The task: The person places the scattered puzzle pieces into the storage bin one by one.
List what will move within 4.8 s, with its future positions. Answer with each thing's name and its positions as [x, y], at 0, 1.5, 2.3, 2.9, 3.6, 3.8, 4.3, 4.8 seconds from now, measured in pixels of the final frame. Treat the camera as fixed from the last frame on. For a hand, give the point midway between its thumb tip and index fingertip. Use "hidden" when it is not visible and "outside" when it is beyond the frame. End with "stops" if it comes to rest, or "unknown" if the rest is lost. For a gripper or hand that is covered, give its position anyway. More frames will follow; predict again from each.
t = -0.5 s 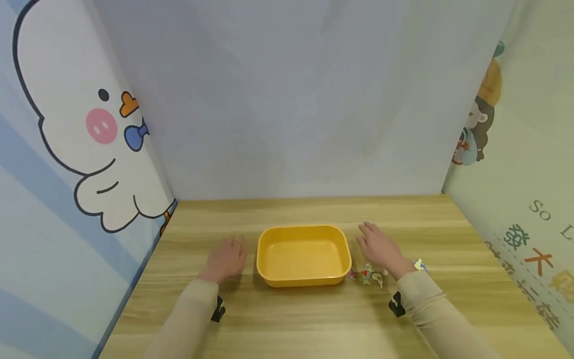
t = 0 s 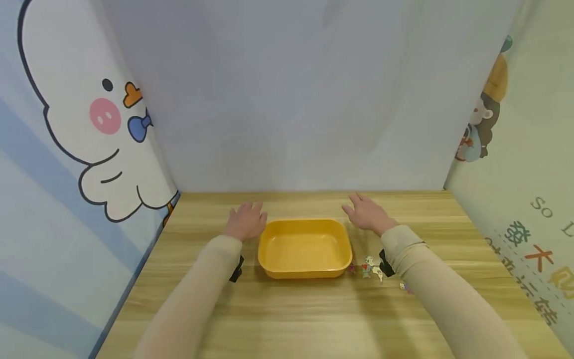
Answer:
right hand: [340, 199] [338, 192] [347, 214] [360, 244] [361, 254] stops

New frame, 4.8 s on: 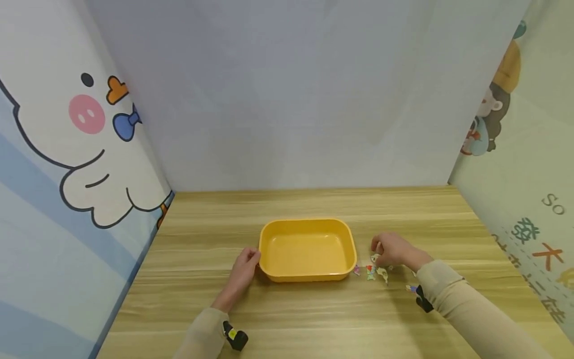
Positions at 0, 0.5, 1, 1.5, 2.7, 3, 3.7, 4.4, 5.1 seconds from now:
small rounded cream puzzle piece: [374, 258] [376, 259] [376, 256] [375, 245] [319, 230] [305, 233] [291, 238] [282, 241] [277, 242]
right hand: [367, 253] [369, 251] [370, 249] [368, 238] [316, 224] [302, 228] [288, 233] [280, 235] [277, 238]

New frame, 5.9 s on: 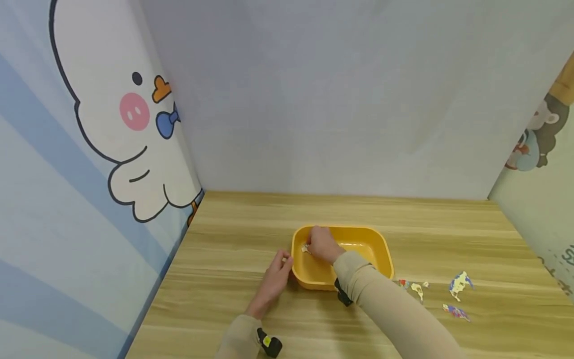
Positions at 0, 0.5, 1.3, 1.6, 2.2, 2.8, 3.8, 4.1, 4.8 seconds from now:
right hand: [304, 243] [307, 244] [325, 243] [335, 242] [362, 238] [385, 244] [382, 278] [380, 278] [385, 268]

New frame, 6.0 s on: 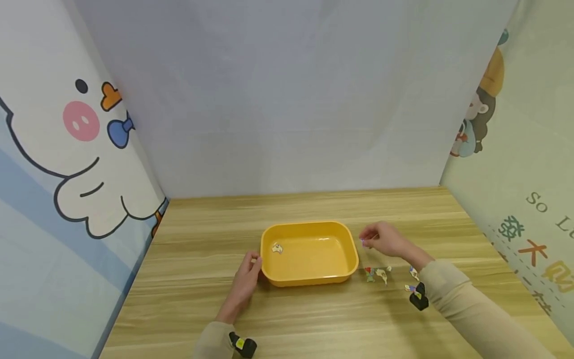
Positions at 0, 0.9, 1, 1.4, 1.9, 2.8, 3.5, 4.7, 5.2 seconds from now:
small pink and purple puzzle piece: [364, 242] [355, 236] [355, 235] [349, 233] [339, 230] [319, 230] [303, 236] [291, 243] [287, 247]
right hand: [354, 237] [345, 231] [344, 231] [339, 228] [328, 225] [310, 225] [297, 234] [286, 239] [283, 242]

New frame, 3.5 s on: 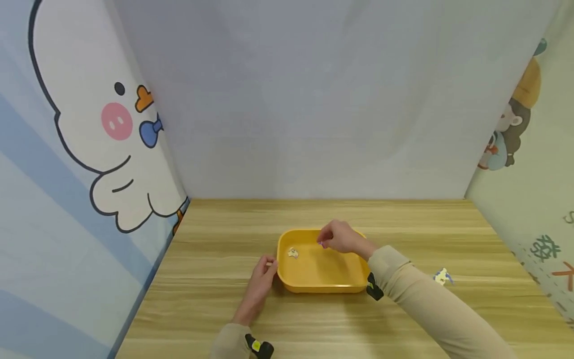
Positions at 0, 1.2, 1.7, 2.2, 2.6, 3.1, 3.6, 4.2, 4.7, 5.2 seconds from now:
small pink and purple puzzle piece: [321, 242] [308, 249] [304, 252] stops
right hand: [315, 239] [303, 245] [300, 247] [298, 247] [299, 247] [298, 248] [304, 240] [319, 237] [354, 236] [386, 264]

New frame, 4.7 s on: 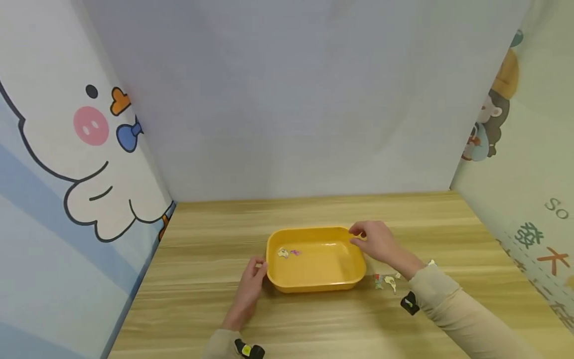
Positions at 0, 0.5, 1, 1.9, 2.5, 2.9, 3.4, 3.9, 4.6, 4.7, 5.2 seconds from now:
elongated pale yellow puzzle piece: [390, 282] [390, 282] [390, 282] [392, 281] [391, 281] [390, 279] [389, 274] [388, 271] [384, 266] stops
right hand: [343, 234] [375, 259] [382, 274] [381, 275] [381, 276] [379, 272] [378, 266] [379, 262] [376, 259] stops

